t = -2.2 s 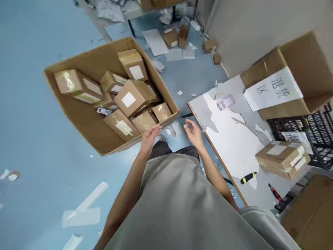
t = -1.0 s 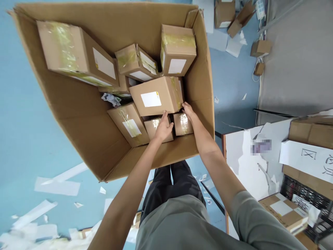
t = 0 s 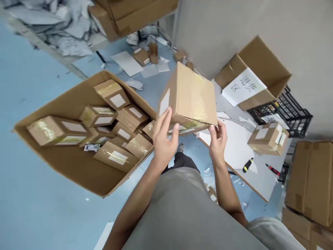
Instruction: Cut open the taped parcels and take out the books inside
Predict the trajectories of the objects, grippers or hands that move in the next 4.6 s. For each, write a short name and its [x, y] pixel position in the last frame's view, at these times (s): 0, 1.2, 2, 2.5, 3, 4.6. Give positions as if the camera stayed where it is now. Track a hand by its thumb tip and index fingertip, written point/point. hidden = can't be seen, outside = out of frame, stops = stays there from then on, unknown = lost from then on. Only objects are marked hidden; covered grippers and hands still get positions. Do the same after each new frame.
large taped cardboard parcel: [188, 101] [240, 124] [225, 127] [225, 127] [225, 127] [234, 125]
small taped cardboard parcel: [57, 131] [57, 131] [57, 131] [57, 132] hidden [239, 140]
left hand: [179, 126]/[174, 108] [198, 141]/[197, 135] [123, 165]/[119, 163] [72, 138]/[56, 139] unknown
right hand: [212, 126]/[213, 118] [222, 128]/[219, 125] [136, 152]/[134, 150] [121, 146]/[119, 145] [126, 147]/[124, 146] [249, 142]/[244, 141]

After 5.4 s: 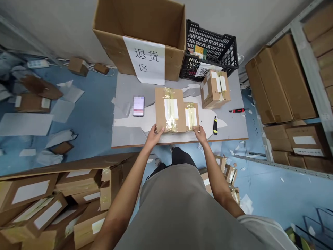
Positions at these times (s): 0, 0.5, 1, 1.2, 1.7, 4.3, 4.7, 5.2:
large taped cardboard parcel: [170, 110] [170, 110] [183, 86] [184, 85] [188, 85] stops
small taped cardboard parcel: [191, 116] [192, 115] [203, 92] [204, 89] stops
long taped parcel with handwriting: [215, 89] [215, 89] [215, 89] [215, 89] [218, 87] [188, 128] [190, 125] [190, 132]
left hand: [164, 127]/[159, 123] [166, 123]/[161, 122] [179, 99]/[174, 99] [179, 95]/[175, 94] [213, 100]/[209, 95] [172, 138]/[171, 136] [174, 134]/[171, 132] [170, 134]/[168, 132]
right hand: [193, 127]/[195, 126] [194, 124]/[194, 121] [207, 101]/[204, 99] [206, 102]/[203, 101] [225, 95]/[226, 97] [208, 136]/[205, 136] [210, 132]/[207, 131] [212, 130]/[207, 129]

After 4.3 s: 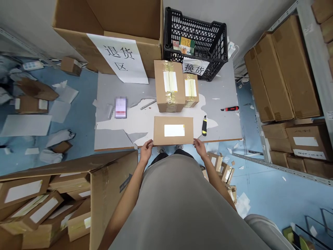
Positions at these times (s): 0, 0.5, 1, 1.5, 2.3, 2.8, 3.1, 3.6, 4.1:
long taped parcel with handwriting: [173, 131] [173, 128] [175, 135] [174, 129] [184, 128] [185, 128] [177, 129] [160, 130] [159, 131]
left hand: [154, 141]/[155, 139] [154, 138]/[153, 135] [152, 138]/[152, 134] [157, 143]/[158, 138] [181, 144]/[180, 136] [186, 147]/[185, 135] [161, 139]/[159, 136] [138, 138]/[139, 138] [139, 137]/[139, 140]
right hand: [193, 139]/[192, 138] [194, 136]/[192, 133] [198, 133]/[195, 131] unknown

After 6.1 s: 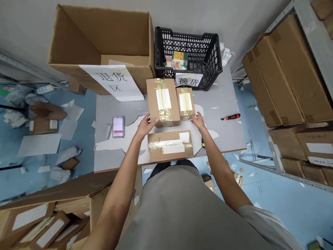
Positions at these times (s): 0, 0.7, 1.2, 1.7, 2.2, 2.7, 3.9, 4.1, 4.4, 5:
large taped cardboard parcel: [163, 101] [168, 102] [181, 99] stops
small taped cardboard parcel: [185, 103] [190, 101] [203, 100] stops
yellow and black utility knife: [203, 143] [203, 143] [203, 143] [203, 137] [176, 139] [153, 148] [189, 144] [199, 141] [207, 139] [210, 138]
left hand: [159, 119]/[152, 113] [167, 120]/[161, 110] [176, 117]/[168, 111] [155, 141]/[144, 135] [155, 148]/[155, 140] [157, 149]/[158, 142] [156, 145]/[157, 140] [156, 145]/[156, 140] stops
right hand: [189, 113]/[193, 111] [193, 113]/[194, 109] [203, 116]/[206, 113] [201, 137]/[203, 135] [183, 138]/[183, 135] [164, 148]/[161, 142] [191, 143]/[190, 143] [199, 142]/[194, 141] [206, 143]/[198, 141] [210, 139]/[201, 140]

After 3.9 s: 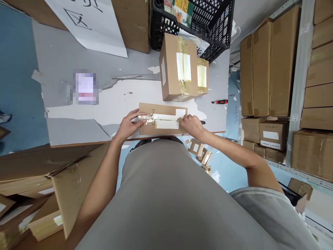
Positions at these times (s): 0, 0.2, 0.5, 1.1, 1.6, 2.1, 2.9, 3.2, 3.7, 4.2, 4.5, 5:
long taped parcel with handwriting: [163, 119] [163, 119] [165, 120] [165, 120] [152, 122] [172, 119] [170, 116] [170, 115] [169, 116] [170, 119] [170, 117] [174, 114]
yellow and black utility knife: [190, 122] [197, 121] [202, 120] [203, 120] [186, 126] [199, 117] [156, 128] [154, 127] [150, 125] [154, 129] [173, 124] [201, 118]
left hand: [148, 120]/[146, 114] [147, 119]/[145, 115] [149, 118]/[144, 115] [147, 118]/[142, 115] [123, 118]/[118, 114] [152, 114]/[148, 109] [155, 108]/[154, 104] [154, 108]/[154, 104] [153, 108]/[154, 104] [155, 110]/[152, 107] [155, 106]/[150, 103] [154, 106]/[150, 100]
right hand: [186, 121]/[183, 122] [194, 122]/[188, 120] [199, 123]/[191, 120] [203, 120]/[194, 120] [178, 121]/[178, 123] [189, 115]/[192, 118] [159, 133]/[159, 120] [159, 134]/[159, 121] [158, 138]/[157, 123] [159, 141]/[156, 127] [161, 148]/[159, 135] [198, 120]/[196, 115]

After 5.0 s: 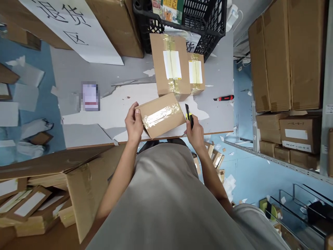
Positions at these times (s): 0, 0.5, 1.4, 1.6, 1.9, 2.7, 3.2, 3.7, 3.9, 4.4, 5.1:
long taped parcel with handwriting: [162, 115] [158, 119] [159, 121] [159, 121] [152, 122] [165, 119] stops
yellow and black utility knife: [189, 117] [184, 124] [182, 128] [183, 133] [190, 121] [191, 119] [160, 125] [154, 121] [152, 121] [173, 118] [201, 117]
left hand: [139, 108]/[139, 103] [150, 110]/[141, 99] [151, 112]/[142, 104] [151, 113]/[142, 104] [140, 112]/[129, 105] [145, 115]/[148, 115] [148, 126]/[148, 117] [148, 126]/[148, 116] [148, 126]/[148, 116] [145, 124]/[146, 116] [147, 122]/[144, 116]
right hand: [189, 120]/[188, 114] [183, 127]/[183, 120] [185, 135]/[185, 127] [186, 141]/[185, 134] [187, 124]/[186, 124] [190, 121]/[189, 123] [158, 127]/[159, 121] [154, 124]/[154, 121] [155, 123]/[154, 120] [177, 118]/[176, 120] [200, 118]/[195, 119]

